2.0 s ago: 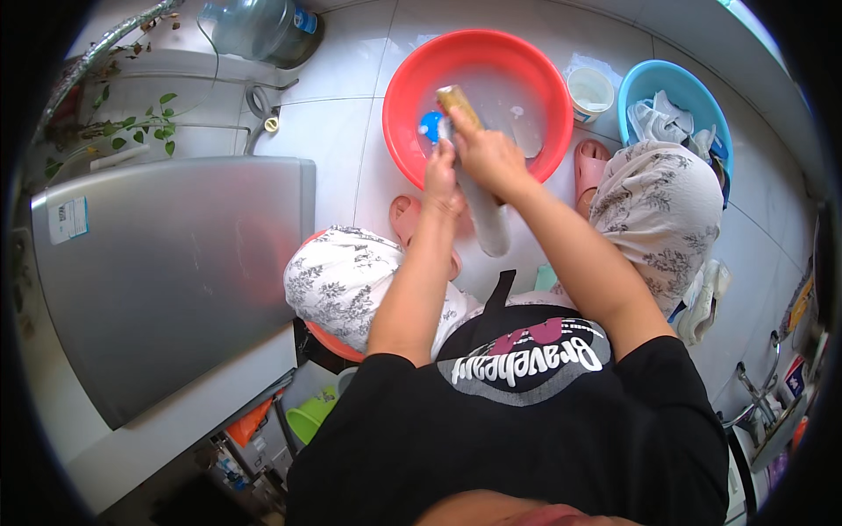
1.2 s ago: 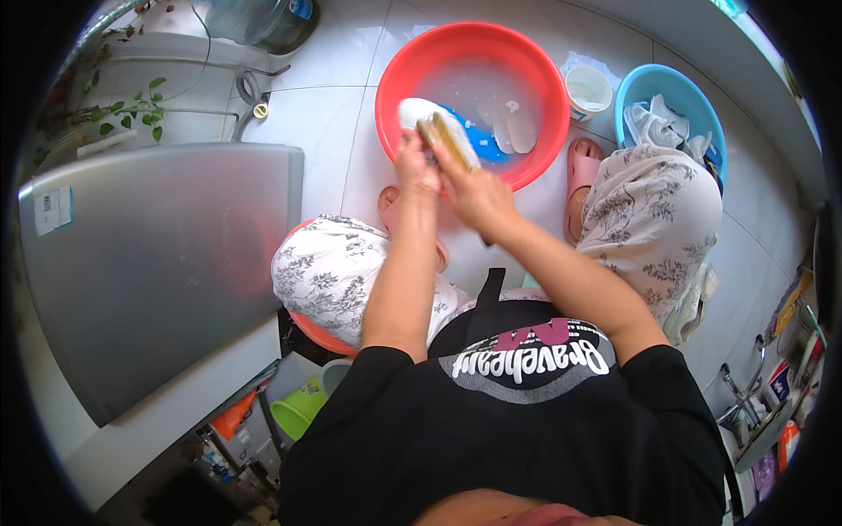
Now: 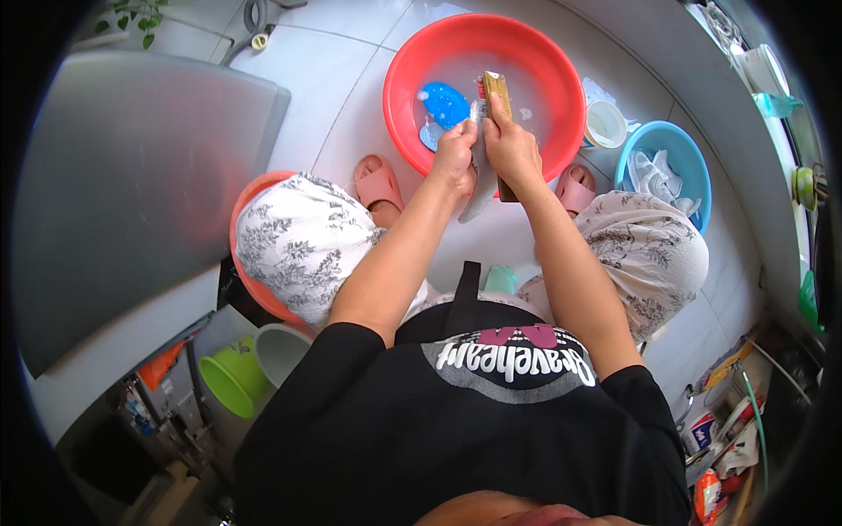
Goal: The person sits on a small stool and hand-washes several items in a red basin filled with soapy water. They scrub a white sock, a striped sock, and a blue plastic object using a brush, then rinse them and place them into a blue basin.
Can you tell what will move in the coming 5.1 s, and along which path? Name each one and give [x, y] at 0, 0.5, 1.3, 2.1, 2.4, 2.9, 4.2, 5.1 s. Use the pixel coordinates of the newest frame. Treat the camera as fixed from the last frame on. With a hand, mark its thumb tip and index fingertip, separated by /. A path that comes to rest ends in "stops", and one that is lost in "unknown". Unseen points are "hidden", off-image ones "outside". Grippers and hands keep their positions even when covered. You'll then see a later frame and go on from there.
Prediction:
wooden scrub brush: [500, 125] [464, 166] [509, 155] [523, 156] [544, 155] [553, 161] [517, 148] [506, 104]
white-gray insole: [479, 164] [435, 114] [402, 134] [408, 124] [401, 125] stops
white-gray insole: hidden hidden hidden hidden hidden [498, 133] [483, 123] [507, 156]
left hand: [466, 117]/[478, 113] [412, 107]/[432, 103] [381, 106]/[378, 109] [395, 95]/[381, 92] [517, 143]/[503, 135] [509, 147]/[504, 150] [467, 98]/[493, 94] [468, 107]/[510, 99]
right hand: [481, 126]/[489, 98] [456, 175]/[457, 139] [493, 148]/[512, 127] [512, 156]/[523, 138] [531, 156]/[534, 142] [542, 163]/[545, 148] [501, 160]/[532, 122] [498, 117]/[505, 88]

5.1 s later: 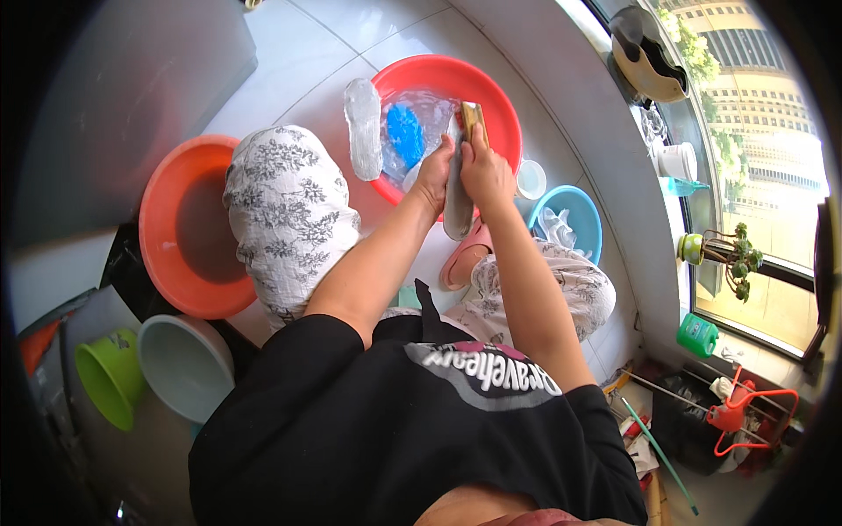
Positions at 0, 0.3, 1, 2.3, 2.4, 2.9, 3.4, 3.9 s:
wooden scrub brush: [475, 138] [464, 133] [484, 129] [462, 178] [478, 135] [464, 171] [486, 136] [470, 141]
white-gray insole: [458, 181] [460, 177] [476, 184] [463, 161] [473, 191] [466, 153] [471, 186] [462, 171]
left hand: [440, 131]/[474, 136] [442, 129]/[474, 135] [462, 132]/[480, 133] [438, 123]/[473, 128] [450, 131]/[483, 134] [440, 127]/[468, 130] [456, 133]/[482, 132] [451, 129]/[468, 127]
right hand: [466, 146]/[478, 126] [460, 149]/[471, 126] [475, 144]/[487, 124] [452, 195]/[463, 163] [470, 149]/[482, 124] [454, 191]/[466, 160] [474, 155]/[487, 128] [459, 156]/[474, 131]

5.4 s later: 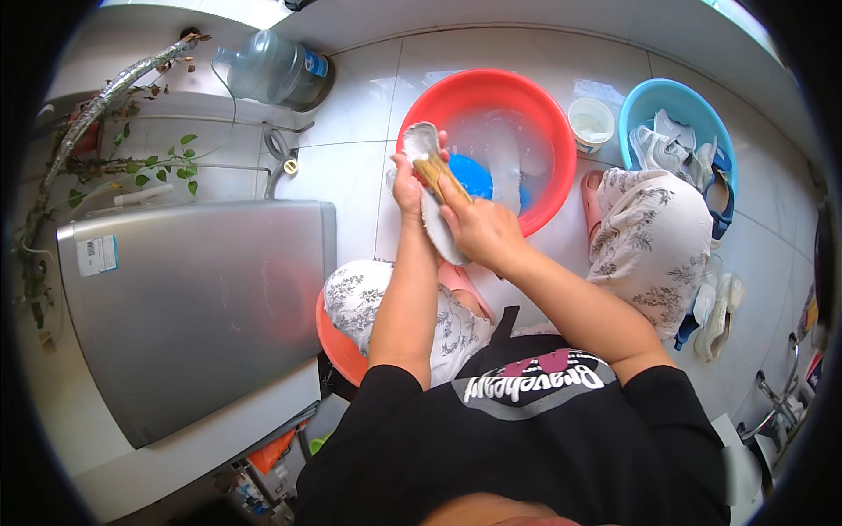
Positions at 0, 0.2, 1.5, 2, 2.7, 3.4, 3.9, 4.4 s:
wooden scrub brush: [447, 195] [470, 147] [468, 153] [468, 163] [499, 147] [471, 156] [465, 197] [460, 193]
white-gray insole: [433, 195] [480, 210] [478, 213] [473, 217] [475, 199] [476, 205] [448, 175] [453, 184]
left hand: [405, 152]/[440, 135] [433, 155]/[451, 138] [438, 157]/[455, 148] [415, 155]/[453, 145] [435, 155]/[447, 145] [432, 156]/[452, 144] [390, 155]/[439, 132] [389, 157]/[444, 133]
right hand: [450, 199]/[447, 165] [466, 170]/[468, 142] [469, 175]/[467, 145] [465, 195]/[462, 160] [486, 147]/[492, 117] [470, 177]/[471, 140] [464, 219]/[456, 179] [461, 206]/[451, 170]

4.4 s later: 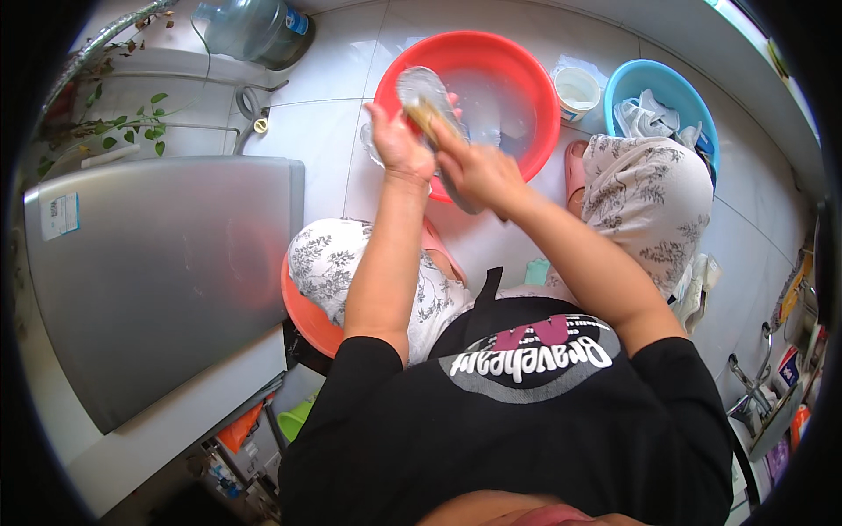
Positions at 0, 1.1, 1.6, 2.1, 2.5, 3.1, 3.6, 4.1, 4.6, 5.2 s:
wooden scrub brush: [443, 142] [449, 138] [452, 128] [464, 109] [461, 111] [489, 101] [449, 143] [449, 139] [458, 117] [467, 141]
white-gray insole: [437, 134] [416, 118] [416, 115] [421, 109] [424, 115] [460, 136] [461, 156] [451, 144] [469, 164] [458, 148]
left hand: [372, 101]/[431, 84] [393, 106]/[422, 92] [393, 108]/[422, 92] [392, 101]/[427, 84] [394, 105]/[426, 88] [433, 114]/[426, 95] [392, 102]/[435, 94] [406, 113]/[445, 98] [434, 121]/[448, 105] [429, 115]/[442, 110]
right hand: [445, 156]/[436, 119] [449, 163]/[440, 121] [453, 145]/[444, 108] [453, 137]/[454, 97] [455, 116]/[457, 91] [473, 118]/[463, 101] [452, 165]/[450, 126] [456, 158]/[449, 121] [460, 136]/[458, 104] [464, 154]/[460, 120]

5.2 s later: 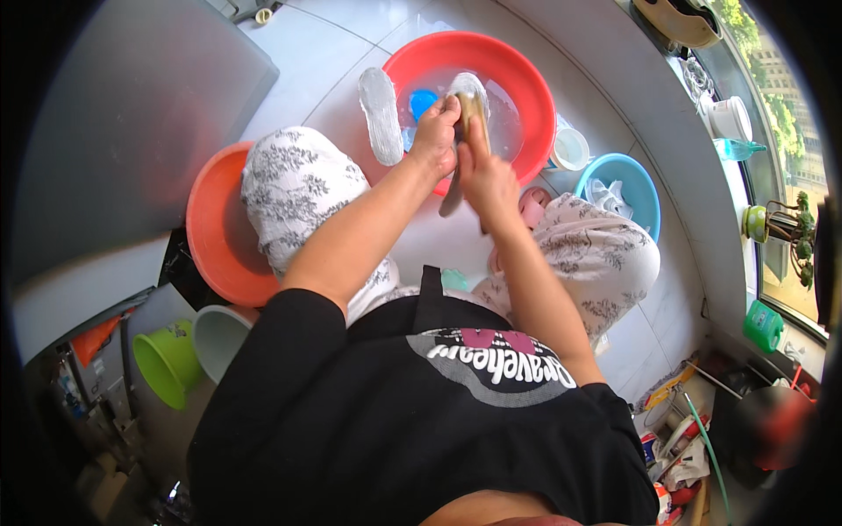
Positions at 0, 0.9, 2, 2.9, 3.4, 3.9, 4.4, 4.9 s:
wooden scrub brush: [474, 138] [489, 119] [513, 141] [474, 142] [472, 118] [471, 175] [494, 142] [474, 144]
white-gray insole: [462, 139] [471, 167] [476, 128] [466, 109] [471, 136] [461, 103] [464, 113] [460, 102]
left hand: [456, 97]/[470, 100] [464, 101]/[479, 100] [448, 76]/[475, 77] [430, 93]/[484, 88] [448, 100]/[485, 91] [428, 91]/[474, 85] [438, 95]/[478, 93] [424, 93]/[476, 88]
right hand: [465, 147]/[478, 117] [473, 128]/[486, 101] [495, 128]/[517, 101] [468, 154]/[473, 123] [460, 134]/[467, 103] [464, 178]/[468, 143] [482, 155]/[490, 127] [467, 167]/[474, 133]

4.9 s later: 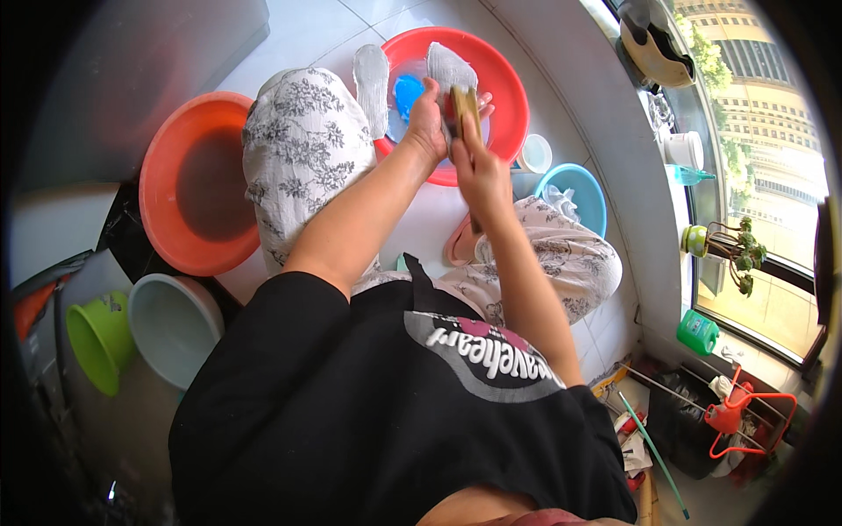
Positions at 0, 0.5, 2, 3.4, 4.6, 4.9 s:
wooden scrub brush: [467, 131] [470, 179] [495, 118] [497, 149] stops
white-gray insole: [454, 92] [462, 92] [462, 104] [356, 105] [352, 106] [362, 101]
left hand: [423, 77]/[471, 83] [438, 74]/[485, 80] [465, 115]/[471, 92] [355, 99]/[338, 92] [364, 105]/[343, 79] [376, 119]/[359, 84]
right hand: [458, 152]/[467, 122] [464, 176]/[476, 144] [487, 116]/[497, 97] [495, 142]/[489, 141] stops

